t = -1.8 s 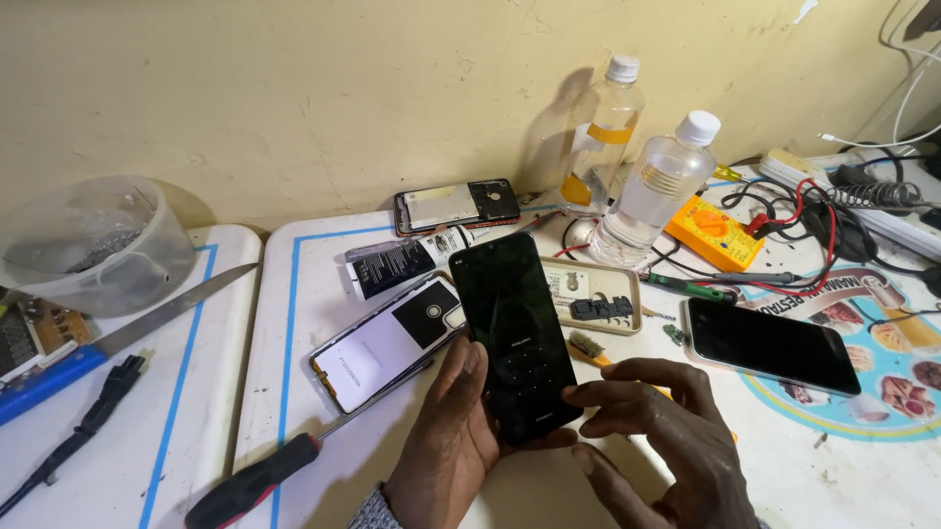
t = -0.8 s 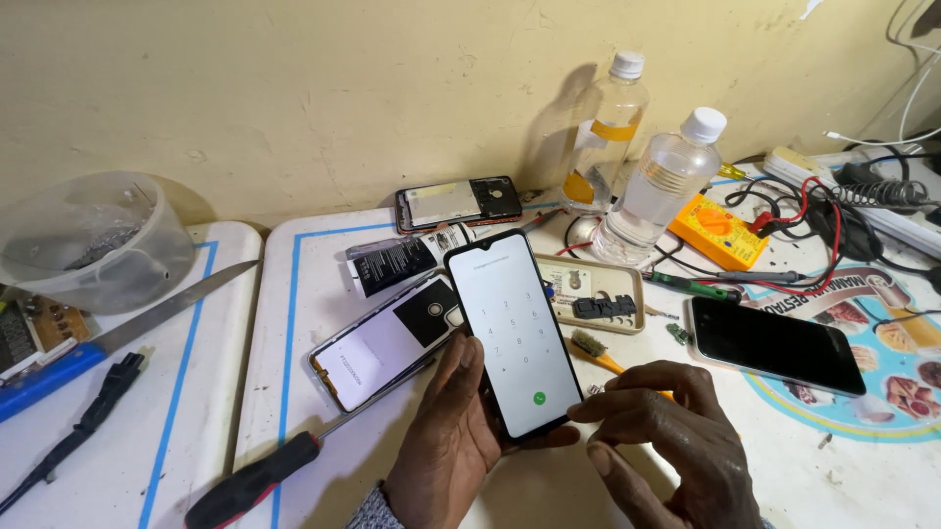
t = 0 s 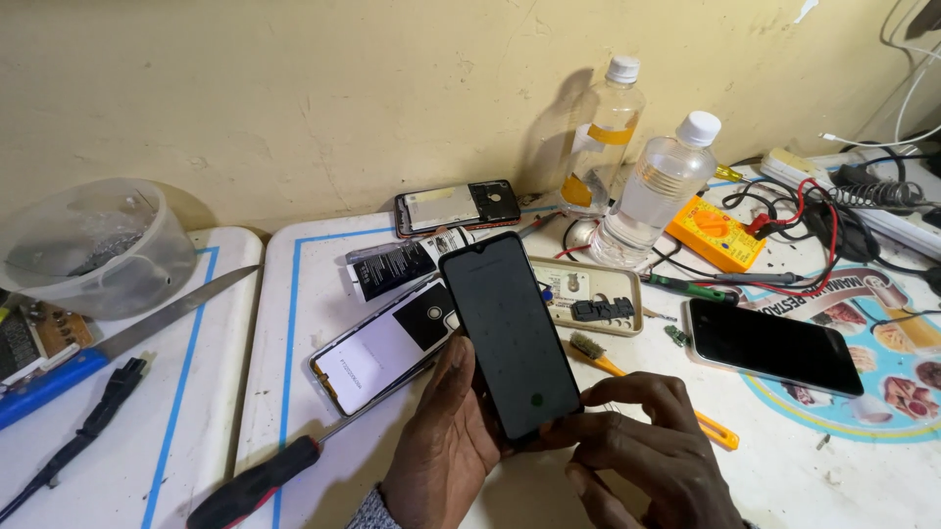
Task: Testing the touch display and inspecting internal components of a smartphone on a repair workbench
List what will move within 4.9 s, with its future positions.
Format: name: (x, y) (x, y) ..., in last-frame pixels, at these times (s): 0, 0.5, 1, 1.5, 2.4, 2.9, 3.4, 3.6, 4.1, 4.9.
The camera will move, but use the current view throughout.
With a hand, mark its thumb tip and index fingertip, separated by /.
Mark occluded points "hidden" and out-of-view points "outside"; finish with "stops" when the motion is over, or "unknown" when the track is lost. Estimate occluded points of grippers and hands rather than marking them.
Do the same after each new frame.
black touchscreen smartphone: (510, 336) (508, 338) (512, 334) (511, 306) (512, 314) (519, 342) (511, 310) (510, 324) (531, 333) (568, 351)
left hand: (470, 348)/(482, 305) (465, 350)/(502, 305) (471, 347)/(507, 304) (469, 304)/(514, 267) (470, 307)/(479, 278) (492, 322)/(463, 310) (543, 306)/(498, 297) (530, 309)/(507, 299) (541, 322)/(529, 294) (607, 372)/(564, 292)
right hand: (572, 458)/(573, 471) (683, 455)/(656, 469) (693, 489)/(707, 525) unknown

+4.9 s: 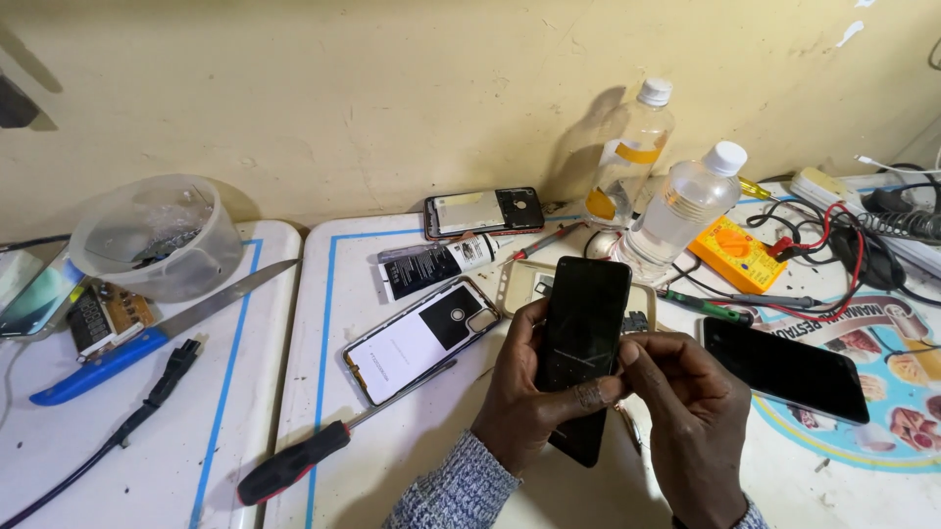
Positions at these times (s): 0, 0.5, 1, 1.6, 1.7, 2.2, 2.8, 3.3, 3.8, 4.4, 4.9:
black touchscreen smartphone: (581, 360) (581, 358) (582, 359) (580, 360) (581, 359) (561, 337) (550, 313) (550, 299) (534, 286) stops
left hand: (615, 385)/(581, 305) (620, 385)/(580, 301) (622, 388)/(583, 304) (622, 382)/(583, 303) (621, 382)/(585, 302) (567, 343)/(530, 289) (532, 313)/(532, 272) (516, 307)/(504, 285) (505, 296)/(502, 275) (489, 276)/(543, 258) (485, 276)/(547, 263)
right hand: (629, 352)/(625, 345) (628, 350)/(625, 350) (630, 350)/(625, 352) (629, 350)/(622, 352) (627, 349)/(622, 353) (625, 345)/(609, 336) (617, 352)/(613, 324) (615, 361)/(609, 333) (588, 381)/(574, 343) (597, 376)/(580, 348) (593, 377)/(582, 353)

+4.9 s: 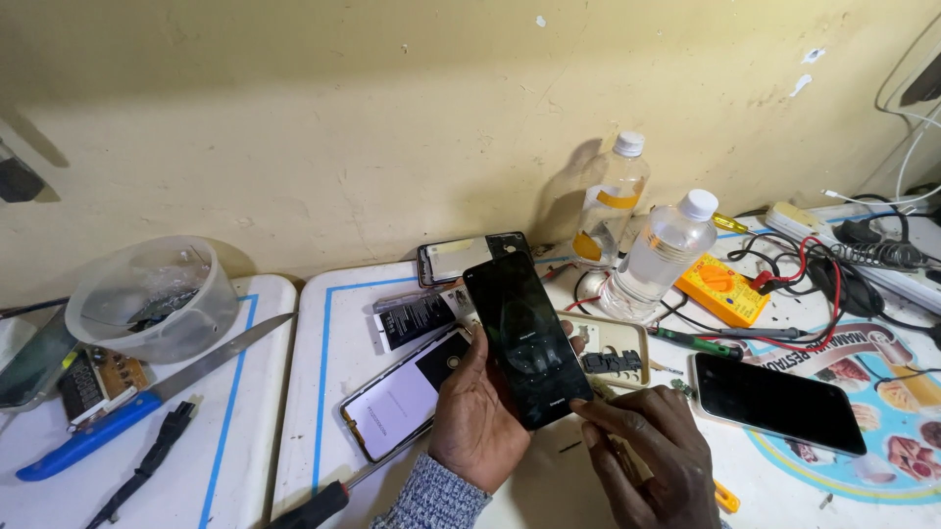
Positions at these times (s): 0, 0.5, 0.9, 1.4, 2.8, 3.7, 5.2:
left hand: (477, 326)/(537, 309) (479, 325)/(544, 307) (470, 327)/(514, 302) (479, 328)/(543, 314) (491, 332)/(499, 319) (493, 329)/(528, 316) (476, 331)/(485, 313)
right hand: (587, 424)/(575, 399) (583, 434)/(570, 411) (579, 432)/(571, 412) (577, 433)/(567, 415) (549, 448)/(563, 409) (551, 449)/(559, 415) (591, 446)/(597, 463)

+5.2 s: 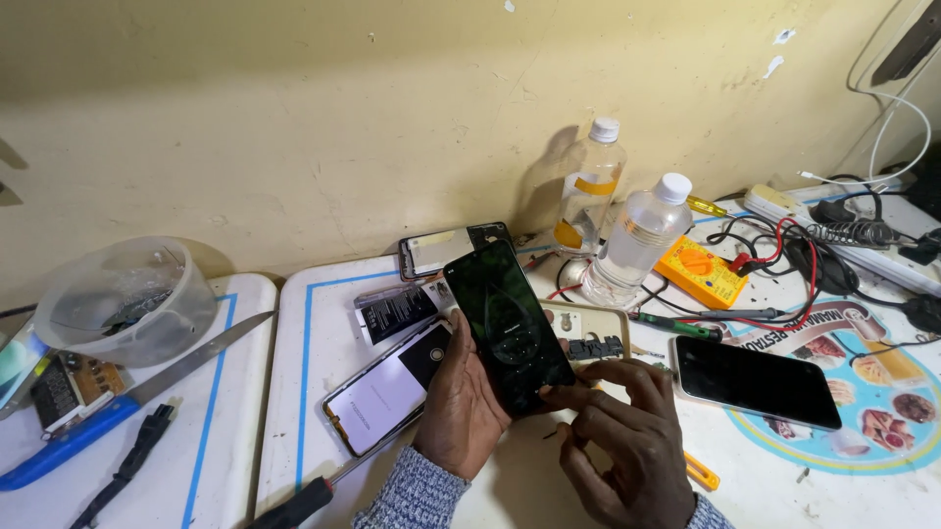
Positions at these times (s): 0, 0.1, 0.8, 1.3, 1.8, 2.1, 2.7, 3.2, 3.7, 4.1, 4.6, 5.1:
left hand: (454, 320)/(467, 303) (455, 320)/(471, 300) (464, 323)/(500, 286) (464, 322)/(496, 291) (464, 318)/(499, 290) (462, 323)/(473, 301) (461, 324)/(468, 306) (461, 323)/(469, 305) (460, 321)/(506, 287) stops
right hand: (570, 429)/(576, 445) (573, 429)/(566, 439) (577, 420)/(553, 411) (548, 440)/(541, 429) (548, 433)/(547, 432) (578, 431)/(549, 417) (585, 425)/(556, 415) (570, 416)/(550, 411) (574, 416)/(553, 408) (577, 416)/(553, 406) (580, 418)/(556, 413) (584, 416)/(563, 406)

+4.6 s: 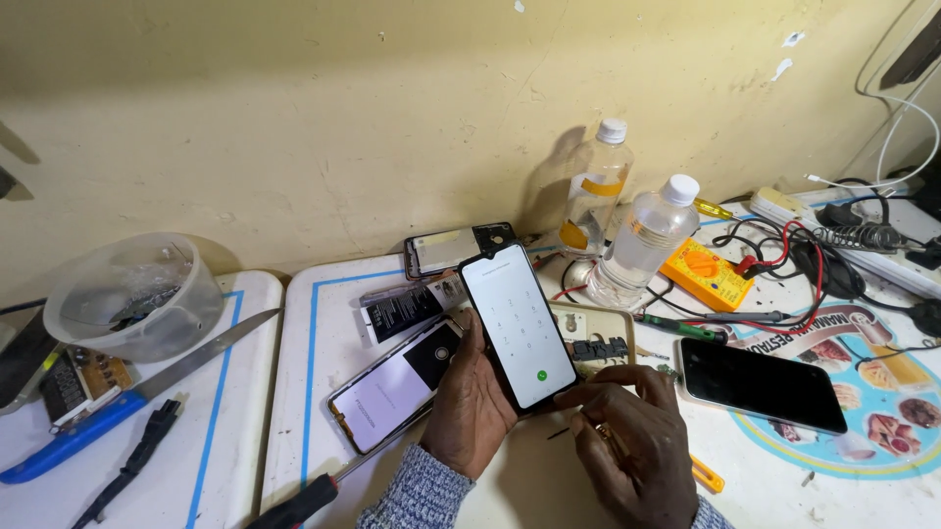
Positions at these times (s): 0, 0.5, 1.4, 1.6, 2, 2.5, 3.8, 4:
left hand: (470, 321)/(512, 285) (467, 319)/(508, 284) (471, 321)/(478, 302) (471, 322)/(478, 303) (469, 323)/(474, 306) (469, 322)/(510, 288) (471, 322)/(479, 300) (473, 320)/(484, 297)
right hand: (585, 417)/(561, 411) (588, 415)/(568, 405) (582, 406)/(565, 402) (583, 408)/(565, 402) (580, 426)/(555, 407) (585, 423)/(566, 413) (582, 395)/(572, 375) (579, 399)/(570, 388)

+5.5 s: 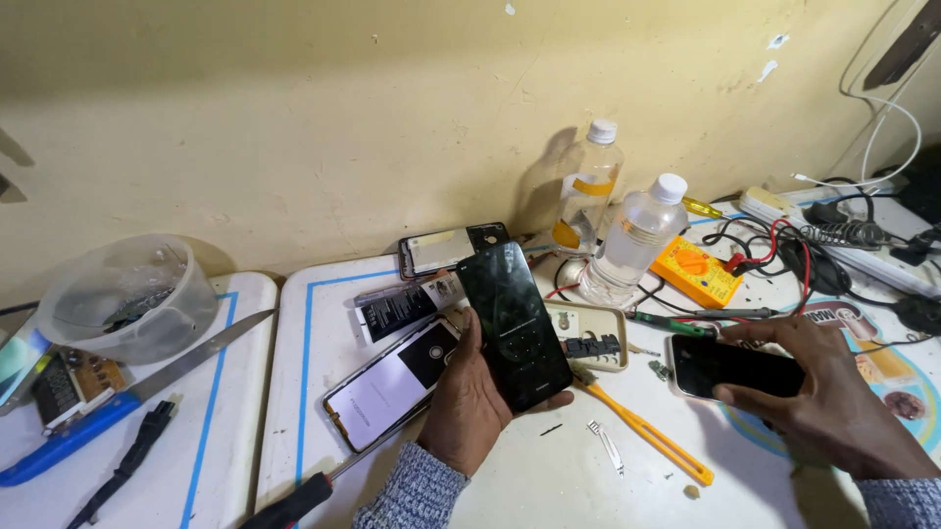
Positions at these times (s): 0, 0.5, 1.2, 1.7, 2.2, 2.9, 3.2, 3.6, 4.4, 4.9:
left hand: (472, 317)/(533, 304) (470, 317)/(528, 301) (471, 318)/(504, 293) (471, 317)/(482, 297) (471, 320)/(479, 295) (464, 319)/(471, 299) (465, 319)/(508, 290) (469, 322)/(483, 292) (470, 325)/(478, 298) (469, 321)/(498, 291)
right hand: (720, 391)/(722, 336) (722, 407)/(722, 338) (530, 431)/(533, 345) (543, 440)/(525, 375) (562, 403)/(567, 386) (570, 416)/(548, 397) (580, 406)/(559, 395) (578, 403)/(564, 397) (576, 399)/(568, 400) (589, 392)/(579, 383)

